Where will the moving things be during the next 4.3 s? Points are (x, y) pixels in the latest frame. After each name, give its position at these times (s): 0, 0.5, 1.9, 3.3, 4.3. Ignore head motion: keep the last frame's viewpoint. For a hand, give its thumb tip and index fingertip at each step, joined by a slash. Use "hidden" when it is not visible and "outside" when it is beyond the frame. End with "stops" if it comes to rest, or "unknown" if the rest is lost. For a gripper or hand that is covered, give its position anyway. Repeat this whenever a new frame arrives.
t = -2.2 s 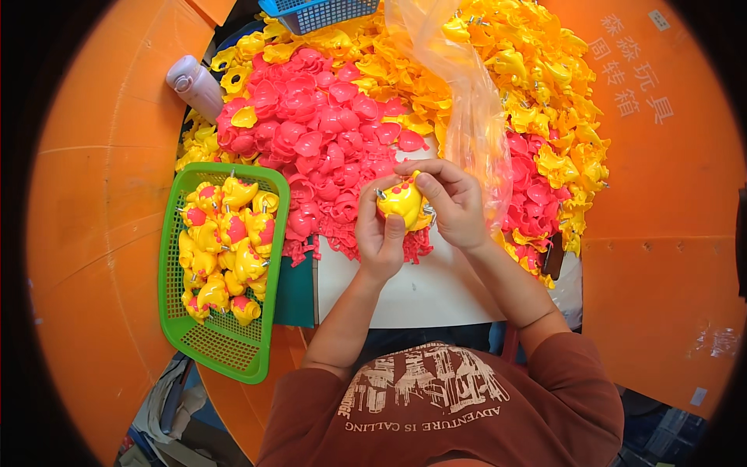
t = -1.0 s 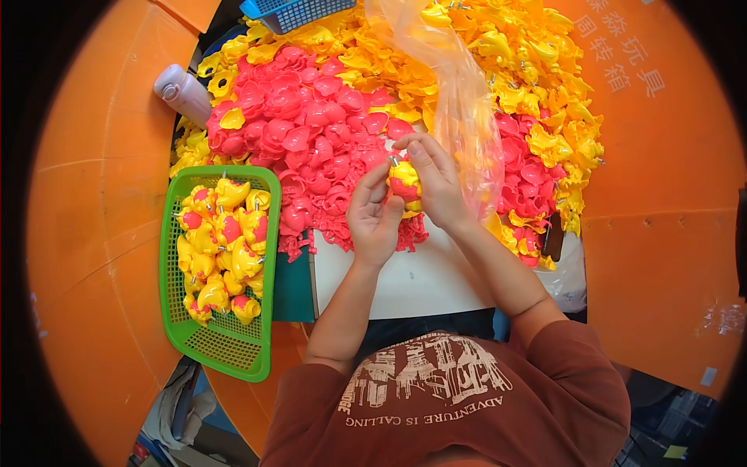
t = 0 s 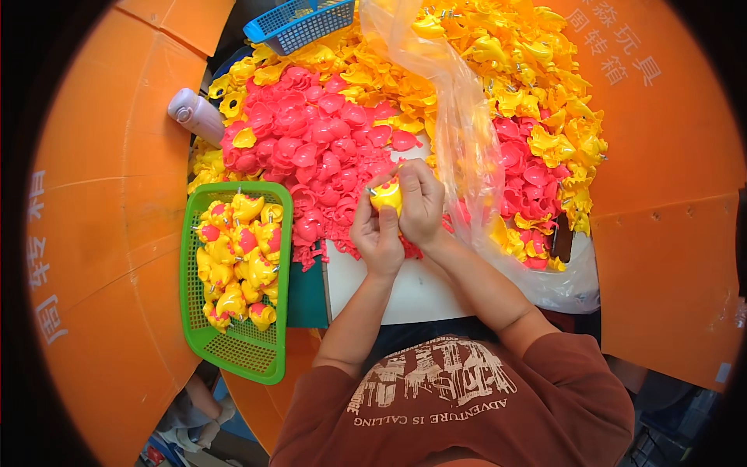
yellow and pink toy duck: (388, 197) (400, 224) (234, 298) stops
yellow duck half shell: hidden hidden (403, 227) (381, 186) (376, 182)
left hand: (392, 202)/(383, 179) (401, 239)/(389, 213) (366, 208)/(358, 192) (348, 173)/(379, 168) (389, 176)/(383, 164)
right hand: (408, 170)/(401, 172) (415, 209)/(404, 201) (429, 227)/(423, 221) (424, 191)/(429, 189) (416, 182)/(415, 170)

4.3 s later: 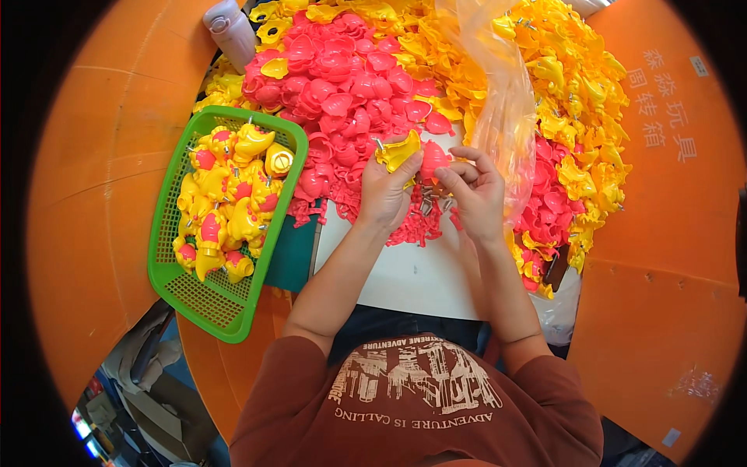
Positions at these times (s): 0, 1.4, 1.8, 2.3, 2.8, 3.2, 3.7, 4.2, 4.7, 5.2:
yellow duck half shell: (399, 154) (420, 158) (424, 157) (404, 152) (414, 160) (421, 176) (419, 174) (401, 155) (414, 167) (419, 175)
pink plastic belly piece: (434, 162) (409, 171) (410, 164) (386, 152) (395, 160) (408, 173) (404, 169) (384, 160) (402, 161) (413, 175)
yellow duck half shell: hidden hidden hidden hidden hidden hidden hidden (450, 88) (432, 160) (428, 173)
left hand: (416, 152)/(412, 138) (386, 147)/(423, 137) (388, 147)/(422, 142) (366, 134)/(400, 137) (381, 137)/(412, 144) (396, 148)/(423, 158) (393, 148)/(421, 154) (372, 142)/(400, 135) (405, 154)/(416, 139) (391, 150)/(420, 141)
right hand: (443, 168)/(444, 154) (422, 183)/(423, 178) (424, 175)/(427, 166) (442, 206)/(445, 205) (444, 193)/(444, 185) (440, 170)/(438, 155) (429, 162)/(423, 150) (465, 104)/(464, 87) (428, 188)/(437, 133) (421, 211)/(431, 155)

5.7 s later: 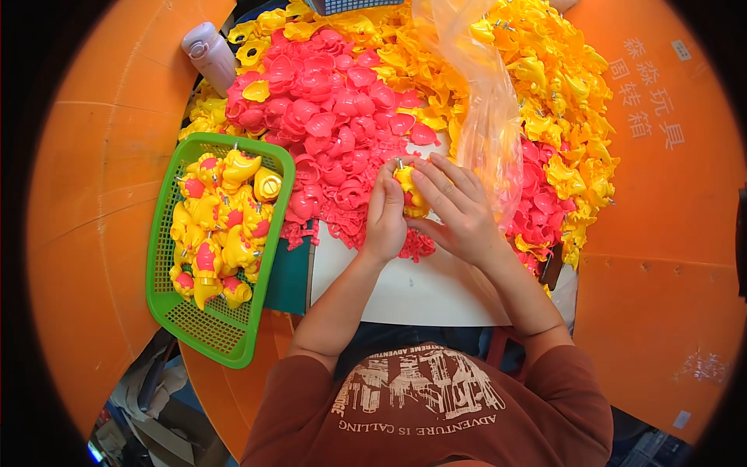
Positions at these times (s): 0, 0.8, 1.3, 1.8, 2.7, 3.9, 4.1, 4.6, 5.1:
yellow duck half shell: (407, 190) (409, 196) (415, 195) (412, 173) (425, 183) (356, 146) (204, 187) (198, 179) (198, 179)
yellow duck half shell: (414, 189) (414, 195) (418, 195) (415, 173) (429, 179) (361, 144) (205, 184) (198, 179) (198, 179)
left hand: (385, 174)/(412, 160) (401, 189)/(412, 167) (403, 197)/(412, 174) (411, 180)/(412, 166) (415, 183)/(413, 166) (343, 162)/(346, 152) (211, 196)/(224, 182) (398, 153)/(383, 131) (391, 154)/(397, 150)
right hand: (413, 221)/(416, 172) (421, 227)/(426, 169) (438, 171)/(418, 161) (432, 159)/(419, 172) (429, 205)/(414, 158) (371, 146)/(373, 135) (416, 157)/(420, 138) (439, 161)/(432, 151) (432, 188)/(424, 171)

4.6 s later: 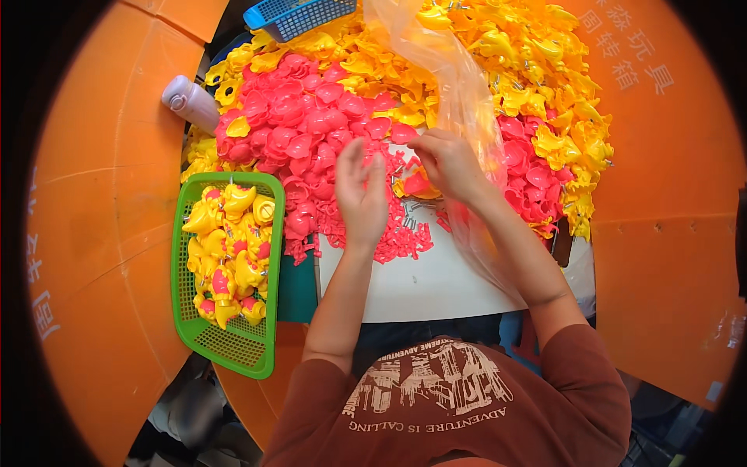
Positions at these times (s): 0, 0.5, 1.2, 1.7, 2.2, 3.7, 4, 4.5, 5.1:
yellow duck half shell: (418, 188) (405, 179) (347, 165) (387, 176) (395, 185) (377, 185) (375, 185) (339, 169) (365, 172)
pink plastic belly piece: (417, 183) (409, 174) (399, 204) hidden hidden hidden hidden hidden (398, 178)
small metal pin: hidden hidden hidden (397, 162) hidden (372, 168) (369, 169) (318, 163) (348, 167)
left hand: (371, 158)/(355, 141) (368, 161)/(374, 155) (339, 165)/(330, 147) (387, 173)/(387, 162) (396, 183)/(396, 167) (392, 178)/(389, 166) (391, 182)/(387, 168) (345, 165)/(339, 158) (378, 169)/(369, 158)
right hand: (419, 156)/(411, 148) (415, 185)/(403, 170) (405, 173)/(396, 163) (404, 165)/(396, 156) (395, 167)/(387, 158) (394, 174)/(393, 167) (392, 178)/(387, 169) (396, 218)/(397, 202) (408, 179)/(402, 180)

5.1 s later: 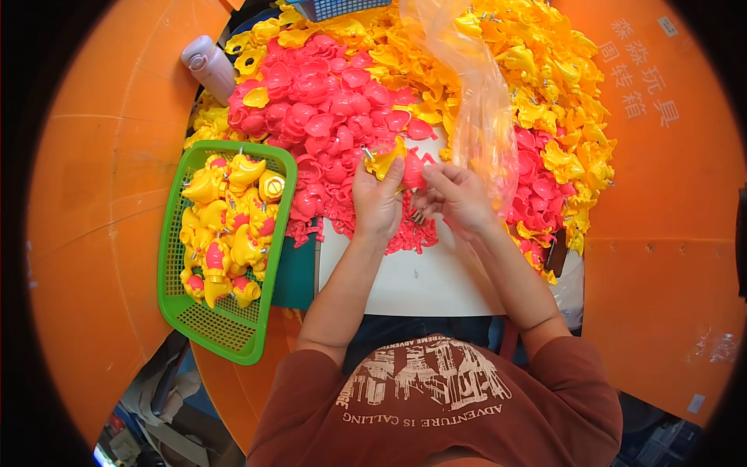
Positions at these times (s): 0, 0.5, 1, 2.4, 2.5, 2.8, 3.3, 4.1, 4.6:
yellow duck half shell: (385, 160) (404, 161) (406, 162) (395, 171) (394, 171) (394, 166) (406, 168) (418, 181) (410, 165)
pink plastic belly piece: (414, 170) (398, 170) (395, 174) (389, 168) (388, 170) (386, 167) (400, 174) hidden hidden
yellow duck half shell: hidden hidden hidden (413, 152) (414, 156) (415, 156) (414, 164) (420, 180) (413, 163)
small metal pin: (368, 153) (387, 151) (387, 152) (379, 145) (379, 148) (375, 146) (391, 149) (402, 167) (390, 168)
left hand: (398, 159)/(389, 147) (367, 154)/(404, 142) (374, 157)/(407, 143) (365, 155)/(399, 136) (364, 156)/(397, 138) (368, 154)/(393, 137) (379, 160)/(398, 144) (421, 190)/(416, 154) (422, 179)/(409, 155)
right hand: (426, 173)/(419, 174) (410, 180)/(411, 172) (408, 184)/(409, 176) (436, 179)/(435, 160) (442, 176)/(443, 163) (435, 166)/(441, 148) (417, 184)/(421, 146) (442, 167)/(424, 149) (439, 155)/(424, 166)

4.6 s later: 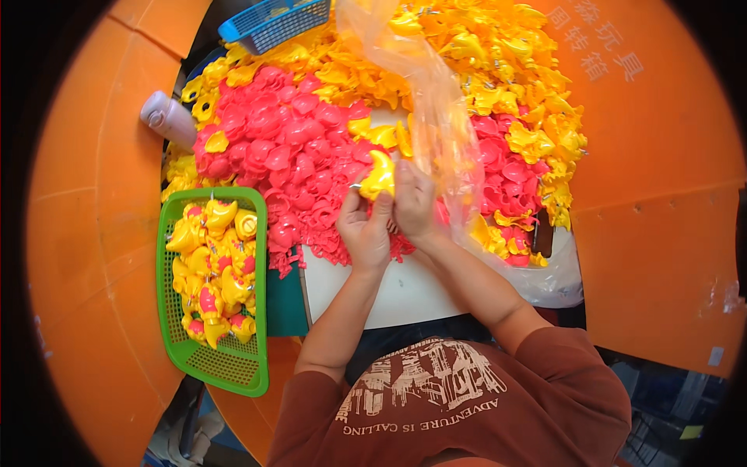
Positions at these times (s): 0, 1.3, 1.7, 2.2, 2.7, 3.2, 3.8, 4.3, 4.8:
yellow duck half shell: (377, 177) (177, 276) stops
yellow duck half shell: (379, 175) (177, 276) stops
yellow duck half shell: hidden (340, 180) (359, 183) (371, 194) (380, 199) (335, 183) (348, 184) (359, 182) (361, 182)
small metal pin: hidden hidden hidden (375, 177) (366, 187) (315, 173) (332, 179) (339, 176) (342, 175)
left hand: (387, 191)/(372, 169) (335, 178)/(334, 163) (351, 179)/(353, 168) (367, 187)/(371, 174) (374, 193)/(380, 181) (333, 180)/(333, 171) (354, 179)/(354, 171) (324, 182)/(357, 161) (326, 182)/(359, 161)
right hand: (400, 164)/(388, 177) (407, 198)/(401, 193) (398, 208)/(397, 204) (382, 180)/(374, 171) (373, 182)/(369, 176) (376, 148)/(373, 132) (386, 183)/(381, 176) (370, 205)/(368, 195) (372, 206)/(369, 199)

